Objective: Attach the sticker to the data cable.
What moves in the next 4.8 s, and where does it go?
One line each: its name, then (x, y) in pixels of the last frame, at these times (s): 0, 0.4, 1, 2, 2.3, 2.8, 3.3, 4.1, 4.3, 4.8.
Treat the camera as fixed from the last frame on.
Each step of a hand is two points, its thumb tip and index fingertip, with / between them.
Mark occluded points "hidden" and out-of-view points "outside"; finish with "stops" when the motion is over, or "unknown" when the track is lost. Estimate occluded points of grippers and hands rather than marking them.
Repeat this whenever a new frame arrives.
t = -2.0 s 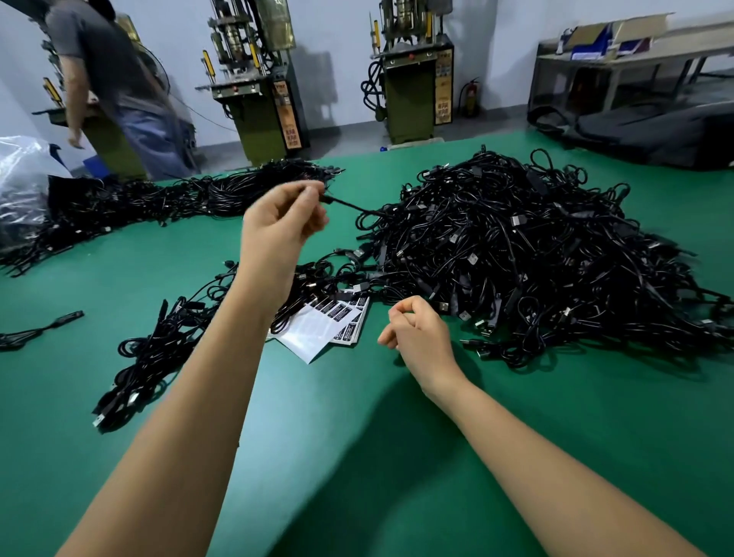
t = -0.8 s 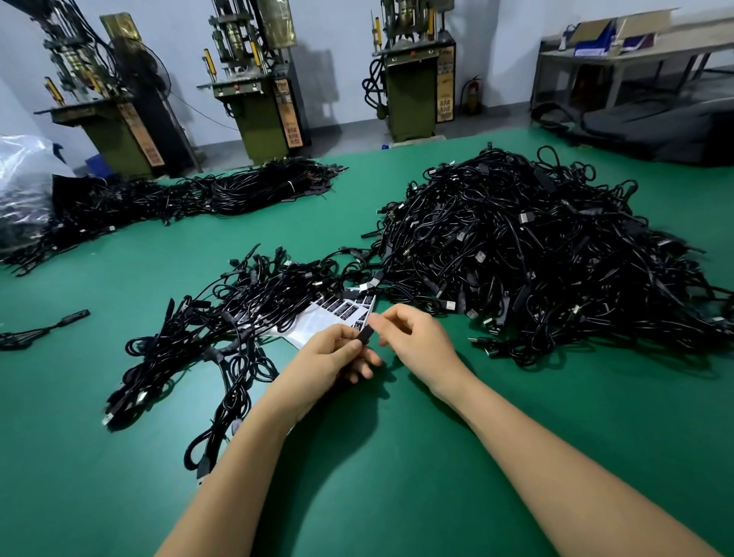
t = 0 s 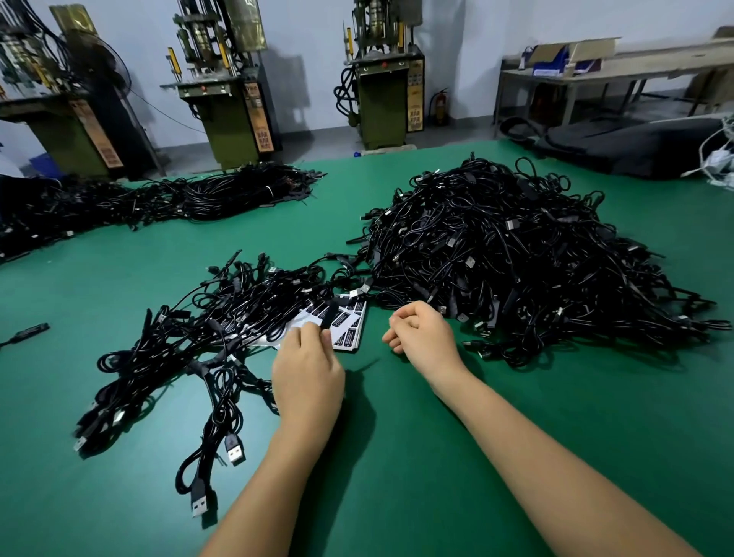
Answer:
black data cable: (328, 318) (313, 316) (316, 316) (312, 315) (313, 315) (314, 315) stops
left hand: (318, 332)/(319, 347) (305, 329)/(309, 342) (308, 329)/(316, 343) (304, 327)/(313, 338) (305, 327)/(314, 338) (306, 327)/(314, 338) stops
right hand: (394, 318)/(391, 322) (336, 310)/(341, 309) (337, 311)/(347, 307) (351, 309)/(348, 312) (353, 311)/(349, 313) (350, 310)/(351, 302) (348, 308)/(354, 305) (350, 308)/(354, 306) (348, 311)/(352, 304) (342, 311)/(343, 300)

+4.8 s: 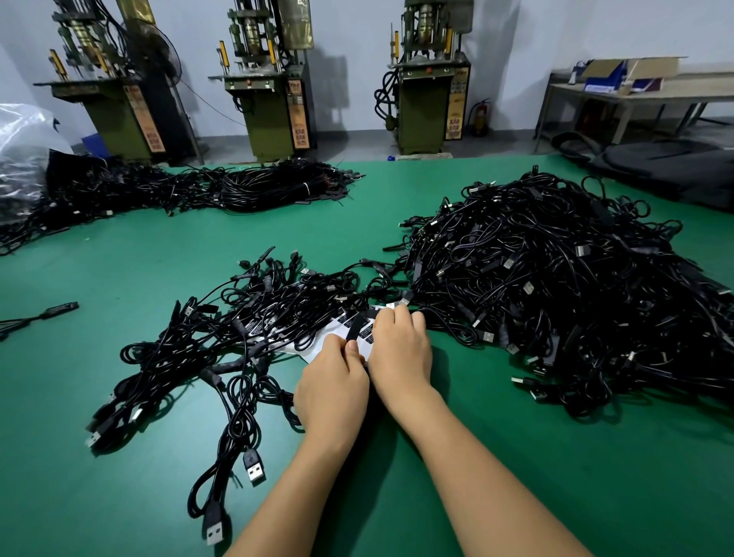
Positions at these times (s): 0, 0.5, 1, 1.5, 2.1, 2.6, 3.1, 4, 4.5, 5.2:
black data cable: (354, 330) (354, 330) (353, 327) (410, 360) stops
small black sticker: hidden hidden (404, 318) (424, 358) (420, 358) stops
left hand: (344, 340)/(348, 357) (345, 340)/(347, 357) (345, 337)/(347, 350) (402, 363)/(412, 370) (398, 363)/(411, 375) (398, 361)/(410, 382) (398, 360)/(410, 379) (395, 360)/(408, 375) stops
right hand: (378, 326)/(380, 314) (378, 326)/(373, 315) (415, 330)/(408, 324) (432, 348)/(436, 342) (430, 347)/(437, 343) stops

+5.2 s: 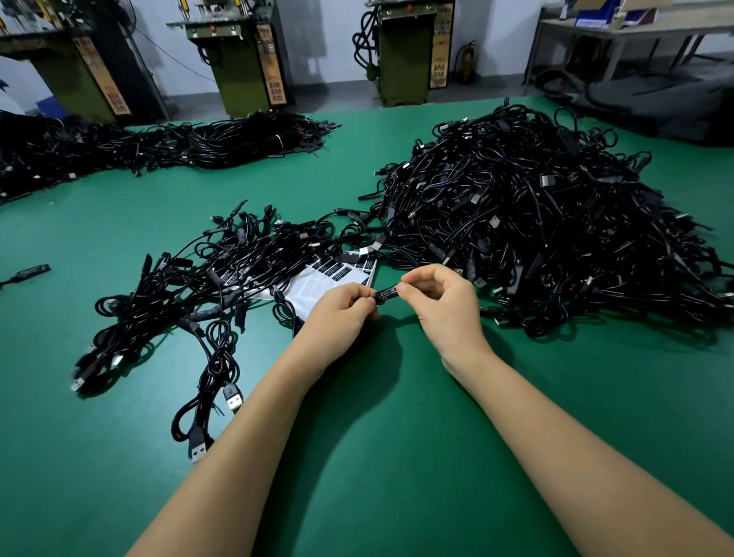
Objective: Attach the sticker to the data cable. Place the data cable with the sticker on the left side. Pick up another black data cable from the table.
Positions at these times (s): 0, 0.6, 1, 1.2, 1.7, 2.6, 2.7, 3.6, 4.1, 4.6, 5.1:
black data cable: (380, 296) (384, 293) (385, 295) (385, 296) (387, 295) (367, 299) (370, 299) (308, 244) (141, 204) hidden hidden
left hand: (369, 299)/(379, 307) (379, 294)/(379, 305) (381, 296)/(379, 307) (380, 297)/(379, 308) (381, 294)/(383, 304) (388, 295)/(391, 291) (390, 298)/(392, 294) (292, 245)/(299, 233) (117, 228)/(125, 230) (297, 256)/(299, 248) (389, 227)/(376, 218)
right hand: (397, 285)/(403, 283) (397, 285)/(401, 283) (396, 289)/(400, 285) (395, 290)/(400, 287) (394, 276)/(397, 289) (386, 289)/(390, 285) (387, 288)/(394, 288) (411, 273)/(405, 282) (410, 272)/(405, 283) (414, 277)/(408, 285) (416, 278)/(408, 284)

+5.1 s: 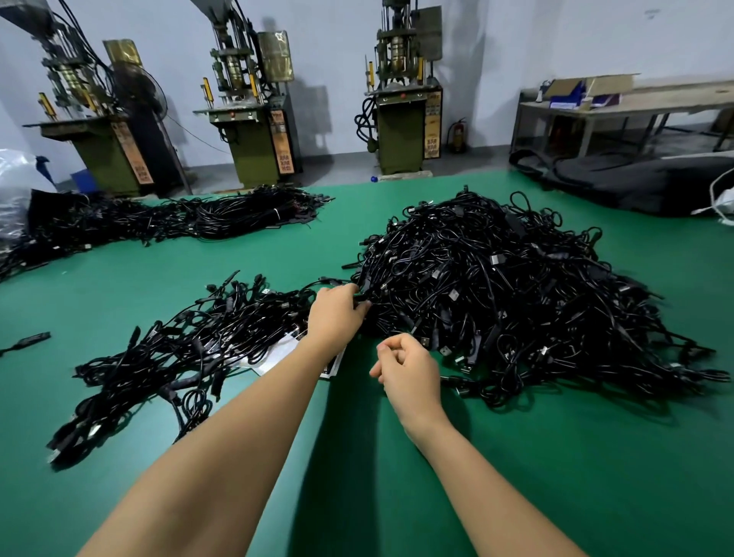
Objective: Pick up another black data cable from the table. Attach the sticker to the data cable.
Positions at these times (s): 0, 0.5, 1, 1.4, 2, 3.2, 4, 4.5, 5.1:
black data cable: (358, 301) (333, 311) (333, 376) (332, 384) (343, 387) (268, 410) (230, 415) (237, 419) (237, 419)
white sticker sheet: (282, 354) (282, 354) (282, 354) (282, 354) (282, 354) (282, 354) (294, 351) (298, 353) (302, 352)
left hand: (364, 297)/(354, 288) (328, 301)/(332, 315) (312, 387)/(304, 403) (310, 399)/(315, 406) (347, 382)/(357, 377) (343, 373)/(362, 370) (321, 371)/(321, 372) (332, 379)/(331, 377) (328, 380)/(325, 394)
right hand: (383, 347)/(375, 354) (386, 344)/(380, 353) (380, 328)/(379, 330) (359, 344)/(349, 338) (372, 338)/(384, 322) (365, 338)/(366, 352) (378, 342)/(372, 360) (340, 337)/(339, 340) (344, 336)/(343, 339)

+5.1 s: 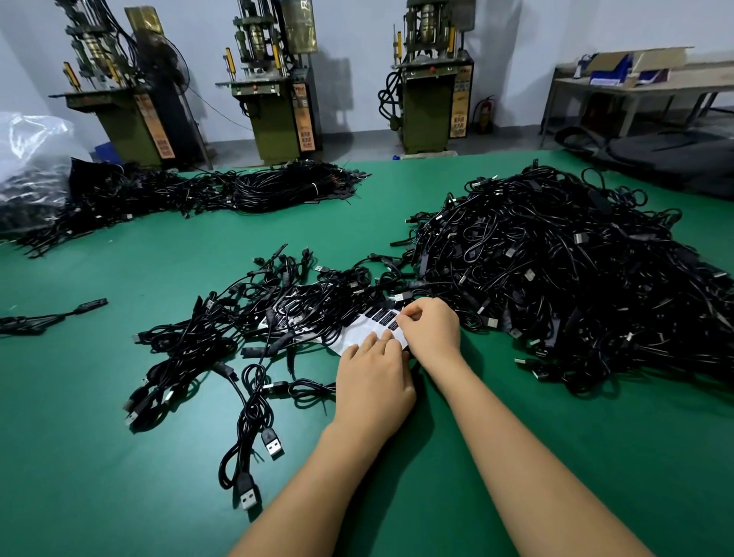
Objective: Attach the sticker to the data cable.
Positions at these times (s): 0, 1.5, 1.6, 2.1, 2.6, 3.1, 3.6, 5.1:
black data cable: (307, 393) (307, 393) (307, 393) (307, 393) (307, 393) (307, 393) (307, 393) (412, 341)
small black sticker: hidden hidden hidden hidden hidden hidden (396, 312) (435, 329)
left hand: (398, 358)/(391, 372) (396, 360)/(388, 365) (397, 359)/(390, 366) (401, 354)/(393, 361) (399, 358)/(391, 366) (402, 357)/(393, 368) (400, 354)/(395, 364) (400, 339)/(418, 354)
right hand: (403, 314)/(401, 317) (404, 312)/(404, 316) (404, 312)/(403, 315) (403, 312)/(406, 313) (404, 313)/(402, 317) (402, 312)/(400, 314) (401, 312)/(394, 305) (443, 325)/(444, 322)

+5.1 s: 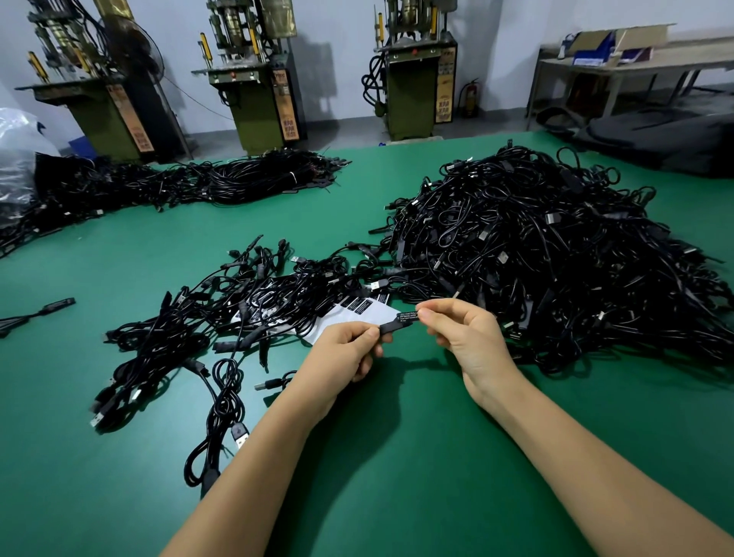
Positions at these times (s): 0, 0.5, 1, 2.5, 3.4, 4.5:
small black sticker: (407, 316) (395, 330) stops
right hand: (415, 312)/(416, 308) (403, 324)/(412, 317) stops

